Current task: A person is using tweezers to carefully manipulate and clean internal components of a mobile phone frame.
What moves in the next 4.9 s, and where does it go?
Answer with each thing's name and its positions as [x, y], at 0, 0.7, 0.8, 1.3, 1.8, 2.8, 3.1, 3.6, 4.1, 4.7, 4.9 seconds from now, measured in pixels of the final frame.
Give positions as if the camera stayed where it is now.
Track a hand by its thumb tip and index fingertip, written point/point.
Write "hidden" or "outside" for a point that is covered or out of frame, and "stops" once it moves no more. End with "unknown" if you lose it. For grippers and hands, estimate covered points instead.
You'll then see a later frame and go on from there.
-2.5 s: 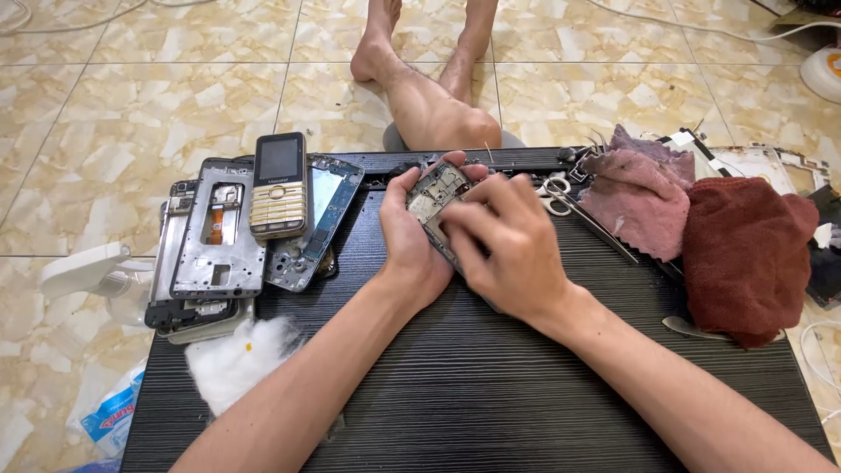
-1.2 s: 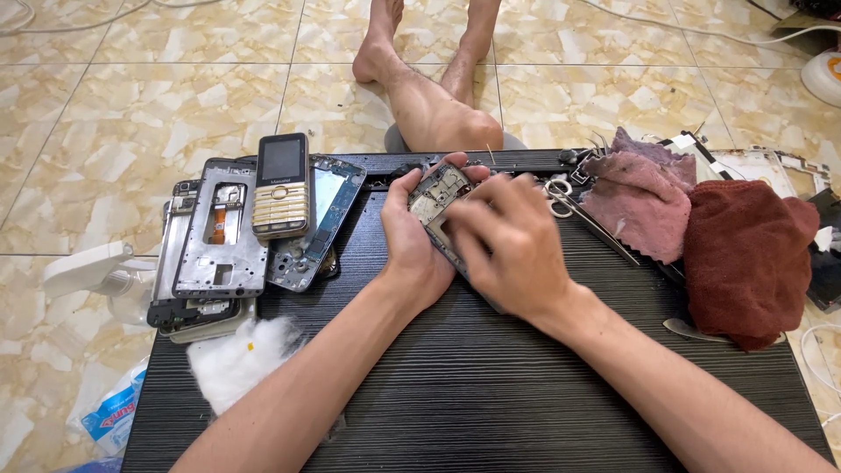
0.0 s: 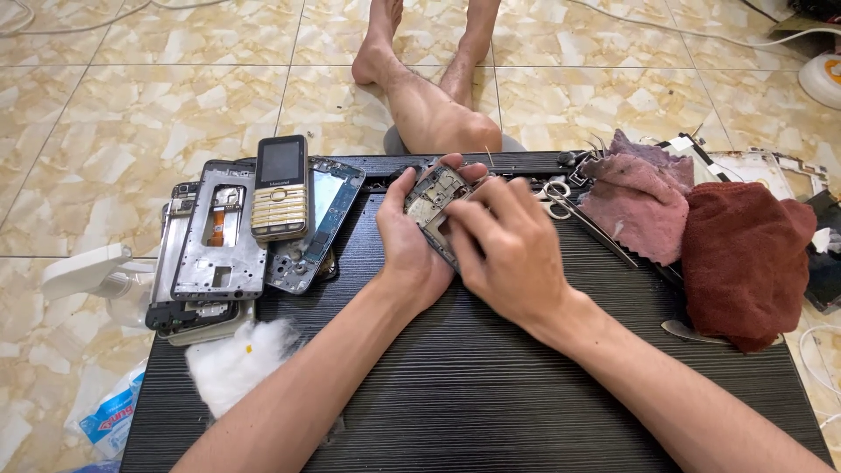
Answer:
gray phone midframe with rectangular cutout: [447, 225] [454, 234] [455, 234] [454, 234] [452, 233] [447, 227] [445, 228] [450, 229] [465, 251] [473, 266] [469, 269]
small dirty gray cleaning wad: hidden [490, 209] [493, 211] [494, 210] [484, 211] [476, 214] [474, 213] [477, 208] [468, 194] [460, 200] [461, 201]
left hand: [402, 172]/[452, 156] [405, 168]/[456, 153] [405, 169]/[455, 154] [404, 169]/[454, 154] [402, 167]/[454, 154] [405, 164]/[453, 149] [402, 165]/[450, 150] [403, 162]/[451, 149] [411, 155]/[476, 151] [454, 171]/[485, 175] [453, 177]/[479, 180]
right hand: [450, 213]/[446, 213] [445, 224]/[436, 209] [453, 219]/[442, 213] [450, 218]/[444, 217] [442, 221]/[435, 220] [438, 228]/[427, 228] [436, 228]/[427, 231] [442, 219]/[435, 225] [466, 197]/[457, 196] [462, 201]/[450, 203] [454, 207]/[444, 207]

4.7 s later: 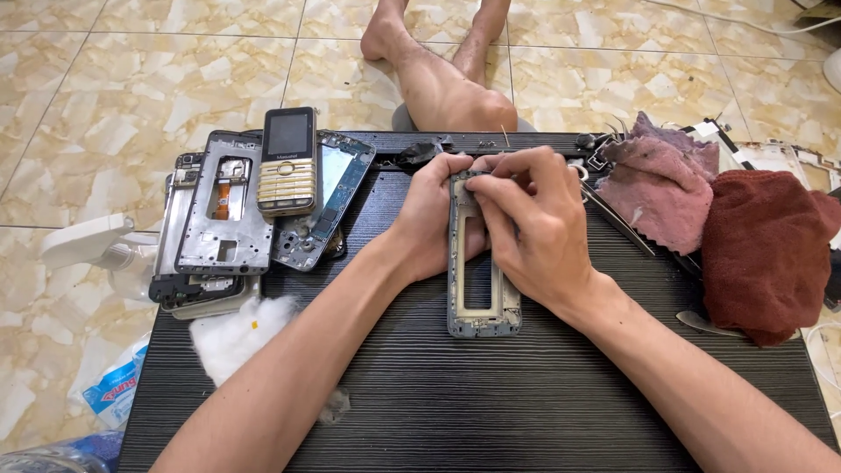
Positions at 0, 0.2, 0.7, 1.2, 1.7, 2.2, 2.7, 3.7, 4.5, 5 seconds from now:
gray phone midframe with rectangular cutout: [484, 252] [479, 255] [479, 257] [476, 257] [476, 258] [463, 259] [456, 248] stops
small dirty gray cleaning wad: [476, 181] [476, 183] [476, 188] [473, 195] [463, 193] [498, 197] [506, 201] [513, 209] stops
left hand: [468, 152]/[500, 157] [465, 160]/[493, 163] [464, 165]/[499, 166] [463, 163]/[496, 164] [469, 165]/[494, 168] [472, 152]/[484, 171] [483, 146]/[492, 162] [481, 158]/[496, 180] [480, 158]/[498, 179] [479, 160]/[485, 181]
right hand: [477, 183]/[465, 184] [468, 189]/[459, 188] [478, 181]/[469, 187] [475, 187]/[466, 192] [469, 195]/[462, 200] [480, 193]/[472, 183] [486, 184]/[480, 189] stops

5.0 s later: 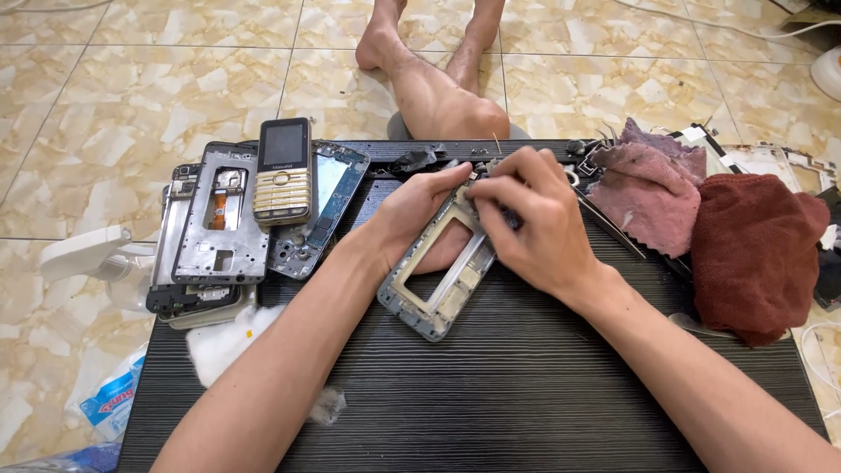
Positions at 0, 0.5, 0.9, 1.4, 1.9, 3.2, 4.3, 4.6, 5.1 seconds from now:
small dirty gray cleaning wad: [505, 212] [498, 214] [505, 213] [497, 215] [499, 215] [500, 208] [510, 195] [505, 199] [492, 197]
left hand: [472, 164]/[478, 184] [469, 161]/[476, 185] [471, 163]/[486, 183] [469, 162]/[482, 185] [471, 156]/[481, 179] [471, 158]/[482, 179] [460, 149]/[487, 163] [457, 154]/[477, 168] [460, 160]/[488, 166]
right hand: [478, 193]/[471, 197] [473, 204]/[465, 208] [478, 197]/[468, 204] [474, 207]/[467, 211] [473, 202]/[464, 207] [475, 190]/[466, 194] [490, 177]/[477, 182] [480, 180]/[472, 182] [470, 183]/[459, 185]

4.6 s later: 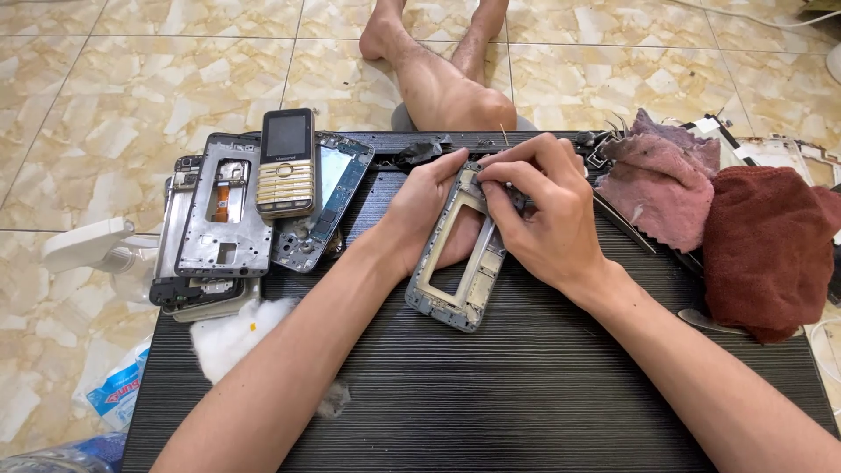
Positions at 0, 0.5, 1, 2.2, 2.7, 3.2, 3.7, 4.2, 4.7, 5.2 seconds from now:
gray phone midframe with rectangular cutout: [464, 247] [467, 252] [486, 238] [463, 234] [452, 233] [455, 231] [459, 235] [458, 233] [459, 238] [456, 240]
left hand: [464, 148]/[484, 162] [467, 154]/[495, 160] [448, 146]/[503, 128] [434, 155]/[483, 123] [416, 164]/[452, 141] [418, 163]/[458, 139] [420, 162]/[462, 138] stops
right hand: [487, 174]/[479, 177] [477, 178]/[466, 180] [477, 167]/[474, 169] [441, 176]/[432, 177] [426, 185]/[415, 189] [428, 179]/[423, 185] [431, 182]/[414, 183] [435, 183]/[422, 179] [421, 186]/[421, 187] [420, 190]/[420, 191]

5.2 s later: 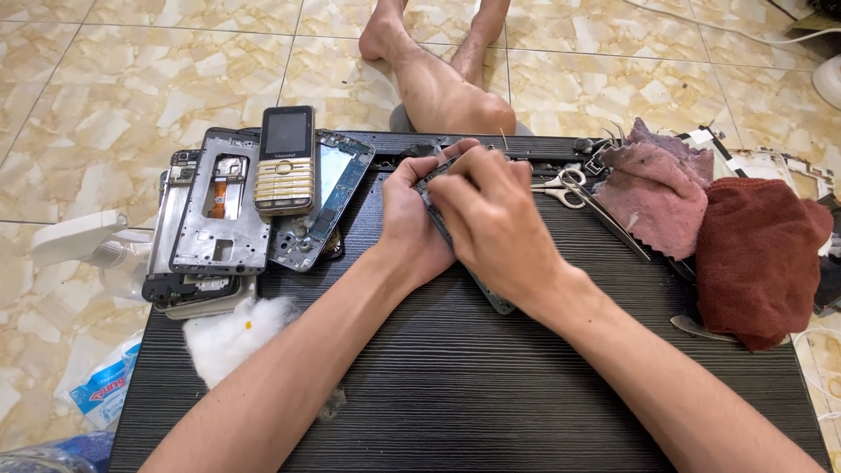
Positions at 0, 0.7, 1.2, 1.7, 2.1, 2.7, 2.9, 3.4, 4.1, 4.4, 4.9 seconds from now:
gray phone midframe with rectangular cutout: [459, 239] [462, 241] [462, 242] [462, 242] [469, 245] [478, 250] stops
left hand: [429, 162]/[473, 138] [430, 162]/[467, 144] [432, 160]/[465, 145] [437, 161]/[468, 146] [439, 157]/[466, 149] [448, 144]/[468, 148] [453, 135]/[474, 142] [447, 137]/[483, 137] [450, 147]/[479, 147] [445, 148]/[467, 155] [445, 150]/[473, 151]
right hand: [426, 188]/[427, 189] [440, 178]/[431, 182] [434, 183]/[432, 187] [437, 186]/[431, 189] [441, 183]/[435, 188] [441, 188]/[434, 191] [438, 188]/[431, 193] [443, 190]/[429, 193] [446, 186]/[437, 188] stops

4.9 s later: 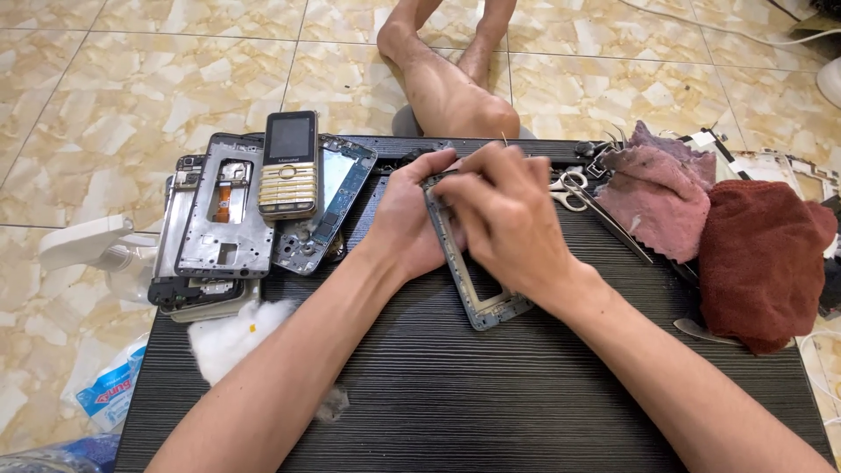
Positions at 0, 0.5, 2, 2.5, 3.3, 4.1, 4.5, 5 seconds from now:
gray phone midframe with rectangular cutout: [478, 251] [478, 252] [477, 254] [476, 254] [464, 258] [448, 267] stops
left hand: [446, 153]/[473, 154] [445, 152]/[476, 156] [452, 124]/[486, 153] [449, 124]/[490, 153] [442, 156]/[462, 170] [465, 167]/[467, 179] [463, 181]/[468, 193] [464, 176]/[460, 192]
right hand: [448, 188]/[438, 192] [451, 187]/[435, 192] [440, 194]/[428, 193] [440, 198]/[428, 199] [457, 189]/[447, 191] [465, 190]/[457, 196] [458, 204]/[450, 210] [461, 194]/[451, 197]

